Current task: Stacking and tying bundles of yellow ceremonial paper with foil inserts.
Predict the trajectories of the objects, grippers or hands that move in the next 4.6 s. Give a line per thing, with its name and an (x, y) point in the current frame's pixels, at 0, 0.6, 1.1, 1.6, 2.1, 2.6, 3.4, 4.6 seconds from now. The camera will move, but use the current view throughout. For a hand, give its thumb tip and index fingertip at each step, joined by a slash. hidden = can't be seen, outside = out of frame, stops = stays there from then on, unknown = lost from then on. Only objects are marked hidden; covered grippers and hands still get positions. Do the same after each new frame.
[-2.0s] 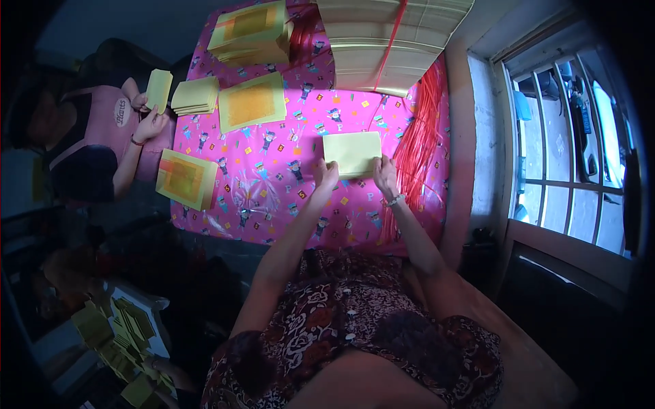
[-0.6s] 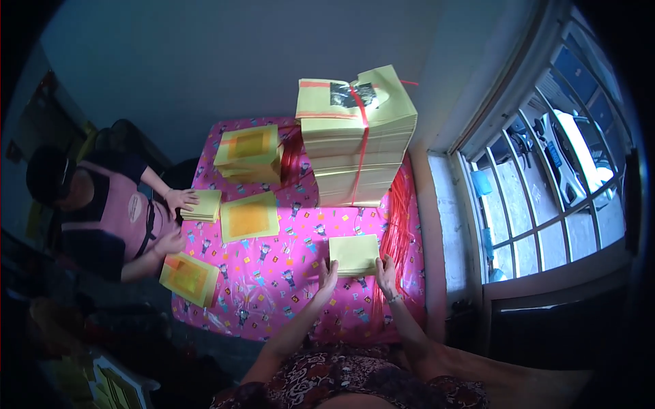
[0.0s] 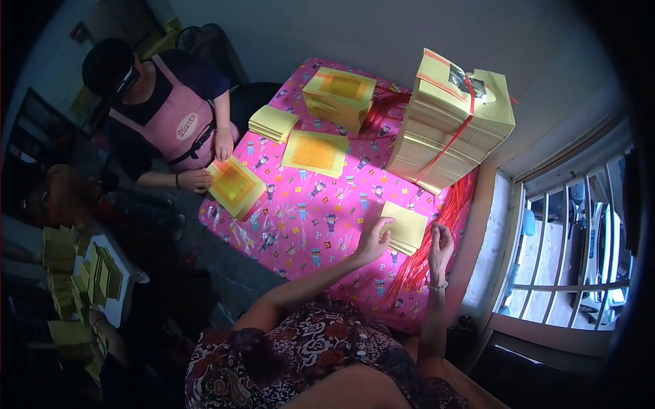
yellow paper stack with crinkled foil and orange stripes: (458, 108) (458, 108) (458, 108) (450, 106) (451, 109) (445, 112) (451, 113) (457, 89)
tall yellow paper stack with dark foil square: (425, 164) (425, 164) (425, 164) (418, 164) (417, 165) (416, 168) (411, 170) (422, 169)
red plastic tie string: (470, 118) (470, 118) (470, 118) (460, 118) (462, 120) (478, 124) (486, 101) (434, 66)
left hand: (384, 232)/(387, 219) (436, 116)/(441, 96) (374, 94)/(381, 97) (393, 108)/(401, 112) (384, 103)/(392, 104) unknown
right hand: (436, 228)/(433, 225) (486, 134)/(488, 114) (490, 158)/(482, 158) (476, 175)/(469, 172) (473, 174)/(464, 169) (478, 155)/(467, 148) (459, 155)/(449, 150) (459, 101)/(463, 88)

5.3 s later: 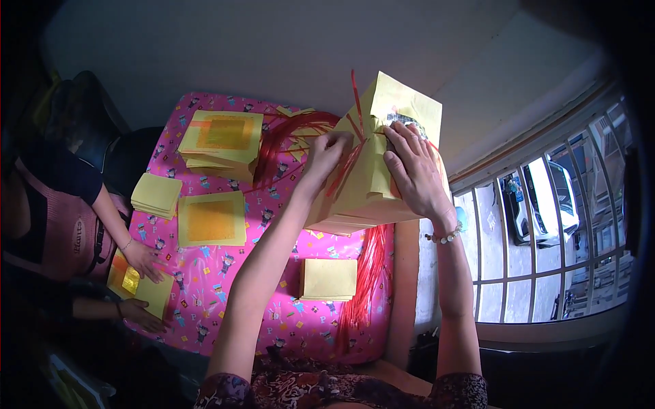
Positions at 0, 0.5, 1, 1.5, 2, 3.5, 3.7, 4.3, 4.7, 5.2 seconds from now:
red plastic tie string: (359, 138) (358, 131) (353, 141) (351, 131) (353, 119) (342, 139) (348, 152) (347, 147) (344, 134) (337, 137)
left hand: (347, 136)/(352, 136) (354, 122)/(355, 123) (345, 109)/(341, 116) (326, 62)/(324, 69) outside (303, 110)/(294, 109) (329, 165)/(327, 162) (341, 142)/(334, 150) (337, 134)/(330, 134) (272, 162)/(273, 164)

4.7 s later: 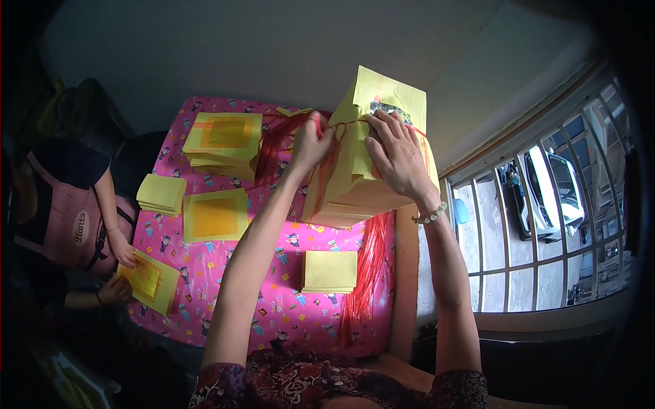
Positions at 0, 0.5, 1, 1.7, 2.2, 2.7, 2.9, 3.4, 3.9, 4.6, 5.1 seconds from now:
yellow paper stack with crinkled foil and orange stripes: (377, 143) (381, 143) (387, 146) (386, 148) (395, 144) (396, 146) (397, 141) (391, 142) (391, 141) (388, 145) (375, 152)
red plastic tie string: (336, 127) (332, 131) (353, 130) (412, 125) (377, 51) (430, 201) (423, 246) stops
left hand: (330, 128)/(324, 128) (272, 160)/(273, 161) (275, 181)/(256, 165) (389, 189)/(404, 170) (386, 185)/(405, 167) (388, 185)/(403, 166) (386, 176)/(394, 163) (392, 171)/(397, 160) (395, 168)/(406, 160) (403, 176)/(414, 156) (301, 190)/(306, 190)
right hand: (370, 141)/(373, 117) (370, 141)/(374, 117) (370, 141)/(373, 118) (334, 117)/(334, 97) (383, 60)/(384, 56) (451, 156)/(463, 152) (434, 157)/(421, 145) (422, 161)/(410, 142) (420, 159)/(406, 139) (414, 146)/(407, 135) (428, 148)/(414, 147)

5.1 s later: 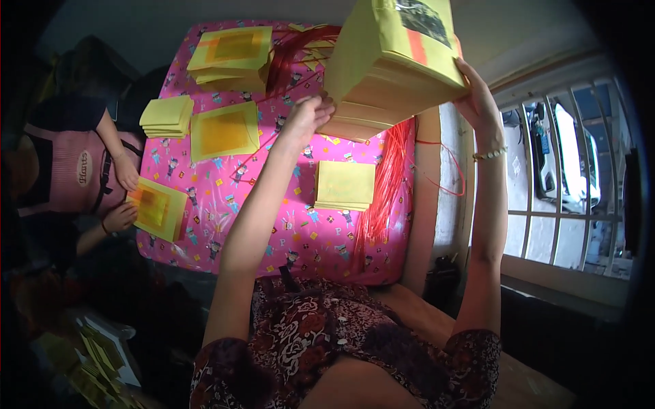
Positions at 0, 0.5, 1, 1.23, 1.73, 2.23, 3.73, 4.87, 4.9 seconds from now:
yellow paper stack with crinkled foil and orange stripes: (399, 56) (395, 60) (399, 58) (399, 58) (401, 48) (400, 36) (272, 210) (262, 217) (262, 217)
left hand: (319, 95)/(324, 96) (335, 96)/(341, 93) (337, 76)/(339, 83) (324, 68)/(331, 74) (331, 29)/(346, 53) (350, 25)/(359, 36) (226, 278)/(239, 261) (223, 223)/(232, 213) (221, 221)/(230, 211)
right hand: (457, 57)/(441, 56) (466, 61)/(447, 60) (461, 47)/(442, 46) (458, 41)/(439, 41) (457, 33)/(438, 39) (447, 34)/(423, 37) (303, 224)/(298, 205) (291, 227)/(294, 202) (292, 226)/(296, 200)

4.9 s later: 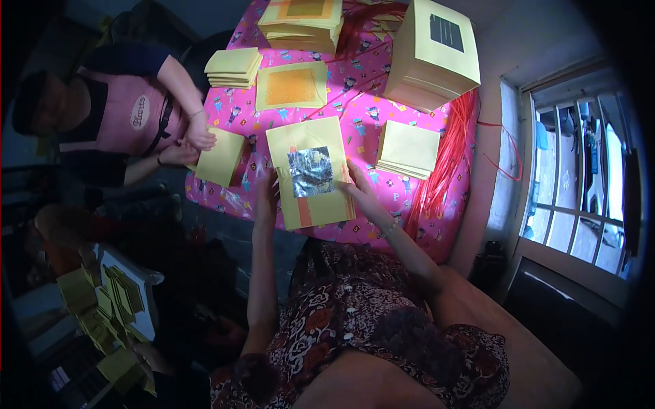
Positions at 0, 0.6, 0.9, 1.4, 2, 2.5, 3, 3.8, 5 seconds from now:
left hand: (268, 173)/(280, 166) (282, 180)/(270, 170) (288, 181)/(272, 168) (302, 196)/(292, 174) (305, 225)/(293, 198) (299, 224)/(293, 205) (301, 223)/(298, 206) (303, 209)/(300, 202) (303, 202)/(301, 195)
right hand: (340, 184)/(348, 161) (325, 182)/(340, 161) (326, 183)/(341, 160) (330, 172)/(323, 156) (328, 227)/(312, 193) (329, 219)/(314, 193) (332, 218)/(317, 193) (333, 205)/(330, 200) (341, 197)/(333, 189)

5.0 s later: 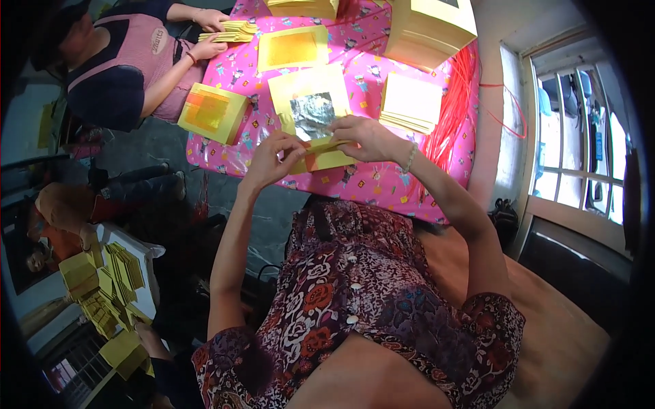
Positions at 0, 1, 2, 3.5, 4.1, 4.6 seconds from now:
left hand: (305, 153)/(303, 147) (296, 139)/(300, 132) (296, 142)/(298, 127) (294, 122)/(280, 116) (294, 121)/(281, 114) (295, 117)/(278, 110)
right hand: (344, 149)/(336, 140) (343, 141)/(330, 119) (344, 138)/(330, 122) (340, 114)/(351, 122) (341, 115)/(353, 122) (340, 113)/(357, 121)

